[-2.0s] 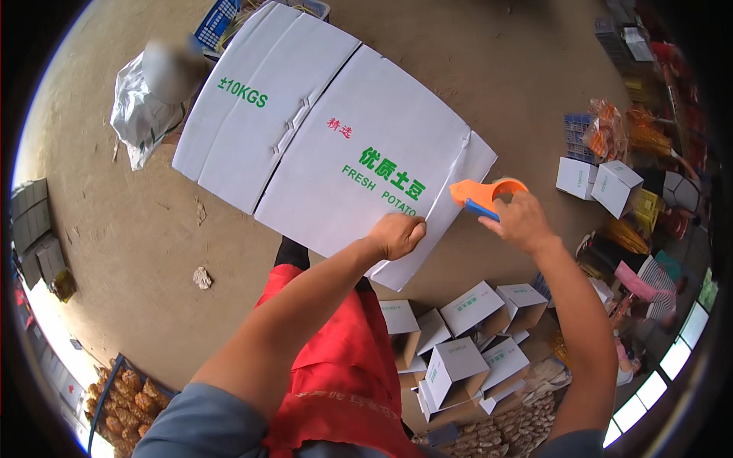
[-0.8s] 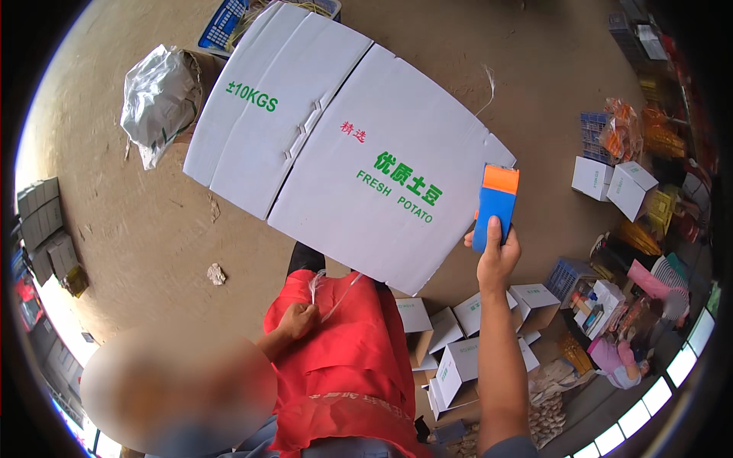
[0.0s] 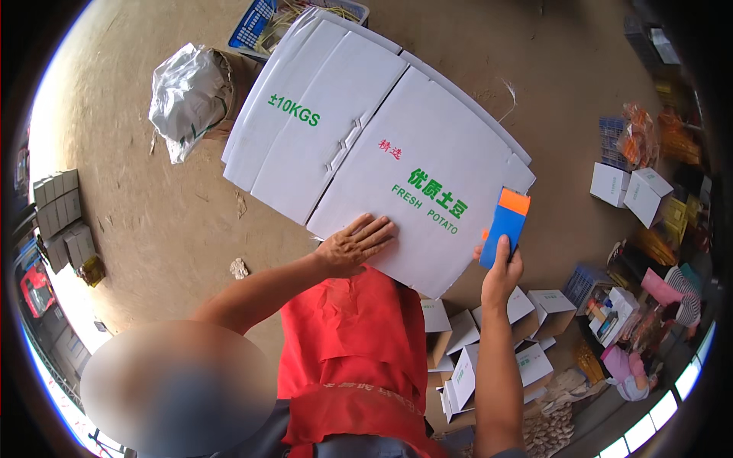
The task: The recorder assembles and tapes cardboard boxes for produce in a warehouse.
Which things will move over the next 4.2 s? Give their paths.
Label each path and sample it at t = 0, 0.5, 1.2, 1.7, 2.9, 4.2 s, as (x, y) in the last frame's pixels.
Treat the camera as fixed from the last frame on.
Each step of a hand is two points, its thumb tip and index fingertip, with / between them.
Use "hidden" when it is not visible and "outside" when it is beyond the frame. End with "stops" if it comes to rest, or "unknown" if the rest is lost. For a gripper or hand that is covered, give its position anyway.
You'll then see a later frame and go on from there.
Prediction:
white cardboard potato box: (376, 160) (364, 205) (395, 254) (404, 232) (347, 206) (339, 195)
orange and blue tape dispenser: (505, 226) (515, 158) (488, 149) stops
left hand: (367, 264)/(389, 235) (356, 321)/(380, 305) (369, 347)/(400, 337) (357, 267)/(418, 266) (290, 365)/(317, 367) (244, 181)/(271, 149)
right hand: (507, 235)/(494, 236) (511, 182)/(514, 187) (445, 335)/(426, 290) (462, 364)/(472, 300) (517, 199)/(543, 178) (398, 124)/(453, 56)

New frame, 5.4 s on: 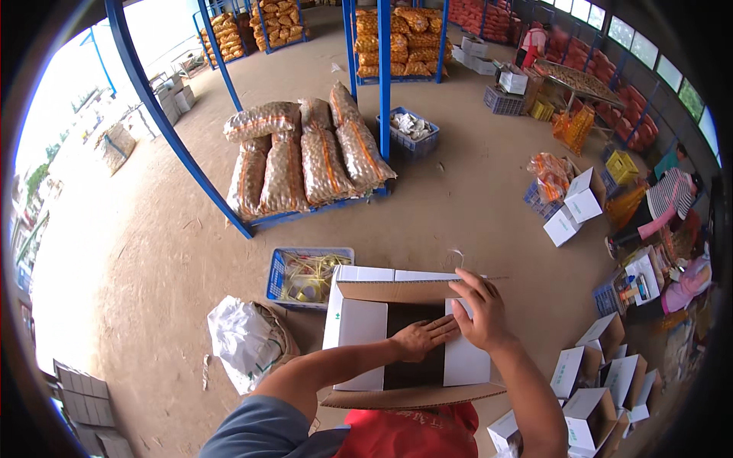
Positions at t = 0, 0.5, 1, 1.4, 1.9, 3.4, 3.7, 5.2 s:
white cardboard potato box: (412, 343) (412, 344) (411, 336) (411, 341) (433, 330) hidden (410, 345) (409, 344)
orange and blue tape dispenser: (460, 288) (460, 288) (460, 288) (460, 288) (460, 288) (460, 288) (460, 288) (464, 308)
left hand: (426, 350)/(455, 331) (443, 353)/(445, 345) (396, 362)/(403, 338) (378, 337)/(380, 310) (374, 324)/(378, 303) (373, 340)/(374, 309) stops
right hand: (452, 304)/(451, 287) (446, 339)/(452, 337) (441, 338)/(454, 335) (442, 352)/(446, 329) (454, 321)/(470, 314) (321, 338)/(326, 327) (433, 313)/(434, 313) (481, 320)/(458, 329)

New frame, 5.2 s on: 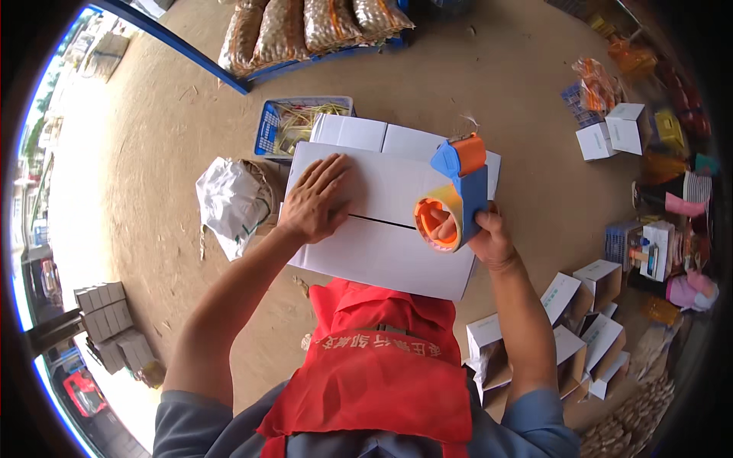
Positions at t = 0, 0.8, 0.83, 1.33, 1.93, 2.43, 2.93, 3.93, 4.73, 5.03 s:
white cardboard potato box: (384, 221) (377, 216) (377, 217) (371, 218) (333, 219) (349, 221) (349, 221) (328, 207) stops
orange and blue tape dispenser: (455, 192) (427, 226) (428, 226) (403, 220) (392, 215) (394, 208) (395, 209) (397, 272) (397, 277) (398, 282)
left hand: (344, 206)/(345, 168) (357, 206)/(355, 171) (357, 206)/(355, 171) (351, 201)/(357, 175) (280, 173)/(296, 161) (321, 206)/(307, 168) (335, 205)/(315, 170) (364, 241)/(380, 222) (368, 251)/(370, 241) (371, 259)/(370, 249)
right hand: (476, 218)/(442, 220) (447, 251)/(419, 249) (448, 250)/(422, 250) (424, 205)/(418, 240) (402, 206)/(404, 230) (408, 187)/(410, 223) (409, 194)/(407, 223) (402, 283)/(396, 260) (404, 296)/(404, 262) (403, 299)/(404, 265)

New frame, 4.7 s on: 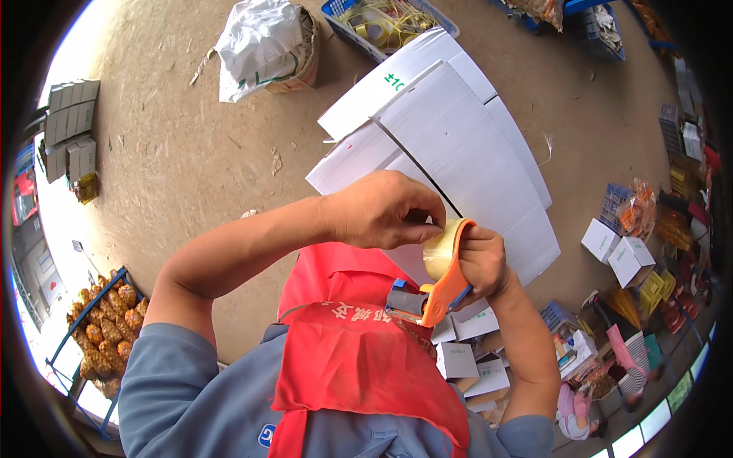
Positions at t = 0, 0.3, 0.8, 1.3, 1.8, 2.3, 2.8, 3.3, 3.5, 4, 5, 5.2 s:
orange and blue tape dispenser: (435, 277) (433, 282) (432, 284) (431, 287) (430, 286) (437, 278) (438, 277) (442, 275) (451, 268) (468, 248) (475, 236) (473, 235)
left hand: (431, 236)/(438, 225) (428, 245)/(431, 233) (434, 225)/(458, 220) (438, 229)/(441, 226) (449, 230)/(449, 220) (422, 221)/(423, 210) (408, 227)/(437, 209) (431, 224)/(471, 175) (440, 207)/(471, 165) (439, 183)/(445, 159) (336, 74)/(303, 66) (349, 78)/(324, 68)
right hand: (429, 299)/(447, 262) (426, 302)/(445, 265) (432, 290)/(446, 267) (442, 283)/(445, 269) (436, 293)/(451, 270) (431, 299)/(445, 261) (430, 294)/(444, 260) (436, 288)/(444, 258) (443, 278)/(443, 251) (478, 273)/(453, 244) (496, 264)/(461, 240) (489, 260)/(462, 239)

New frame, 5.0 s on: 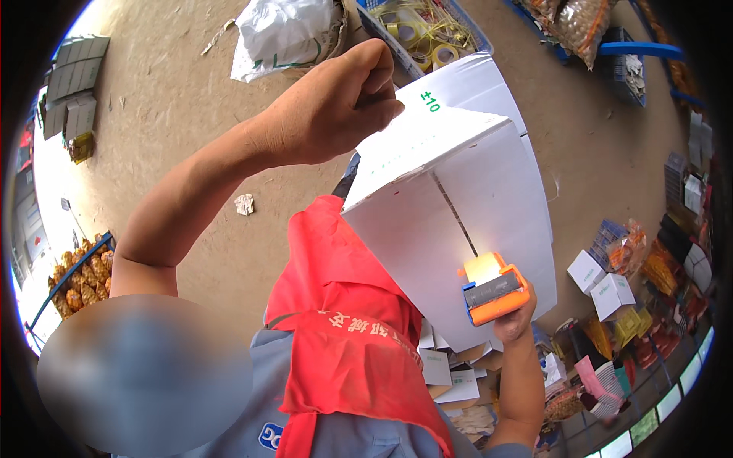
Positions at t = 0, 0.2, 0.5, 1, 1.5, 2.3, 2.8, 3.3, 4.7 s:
white cardboard potato box: (449, 212) (449, 212) (449, 212) (451, 210) (448, 208) (460, 231) (469, 249) (470, 250) (485, 276)
orange and blue tape dispenser: (494, 290) (492, 288) (492, 289) (493, 286) (497, 287) (481, 295) (487, 296) (494, 318) (504, 335)
left hand: (395, 102)/(363, 87) (403, 105)/(379, 89) (407, 119)/(388, 104) (420, 151)/(425, 103) (401, 159)/(414, 141) (411, 223)/(444, 162) (410, 210)/(438, 153) (438, 265)/(467, 215) (435, 283)/(480, 257)
right hand: (511, 324)/(477, 287) (505, 318)/(478, 285) (505, 316)/(480, 287) (502, 308)/(479, 280) (505, 300)/(481, 275) (486, 316)/(485, 304) (490, 302)/(493, 322) (496, 328)/(494, 336) (506, 349)/(502, 340)

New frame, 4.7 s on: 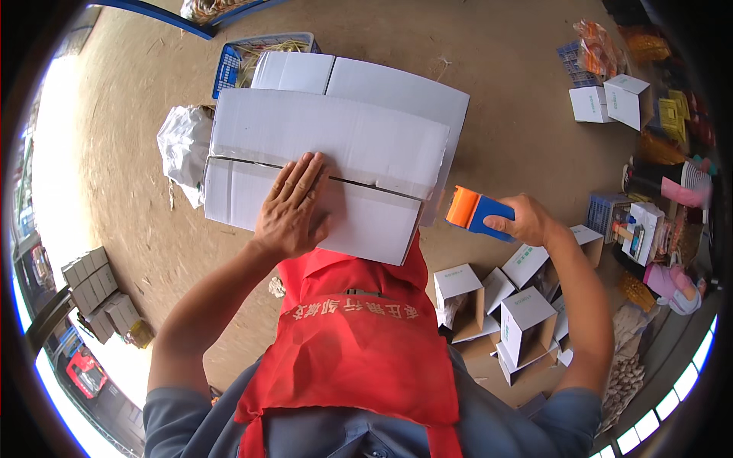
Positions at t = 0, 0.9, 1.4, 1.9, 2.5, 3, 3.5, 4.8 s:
white cardboard potato box: (326, 174) (320, 165) (320, 137) (296, 115) (320, 129) (324, 134) (310, 118) (556, 177)
orange and blue tape dispenser: (481, 213) (430, 204) (463, 130) (504, 107) (466, 153) (451, 147) (470, 231) (425, 320)
left hand: (323, 217)/(323, 166) (329, 211)/(336, 166) (209, 130)/(231, 127) (161, 121)/(186, 101) (204, 119)/(233, 110) (246, 141)/(249, 123) (202, 131)/(216, 131) (471, 138)/(478, 157)
right hand: (487, 224)/(496, 221) (427, 206)/(435, 208) (446, 133)/(447, 152) (486, 139)/(466, 131) (451, 154)/(441, 156) (431, 150)/(435, 159) (469, 231)/(457, 229) (427, 319)/(416, 318)

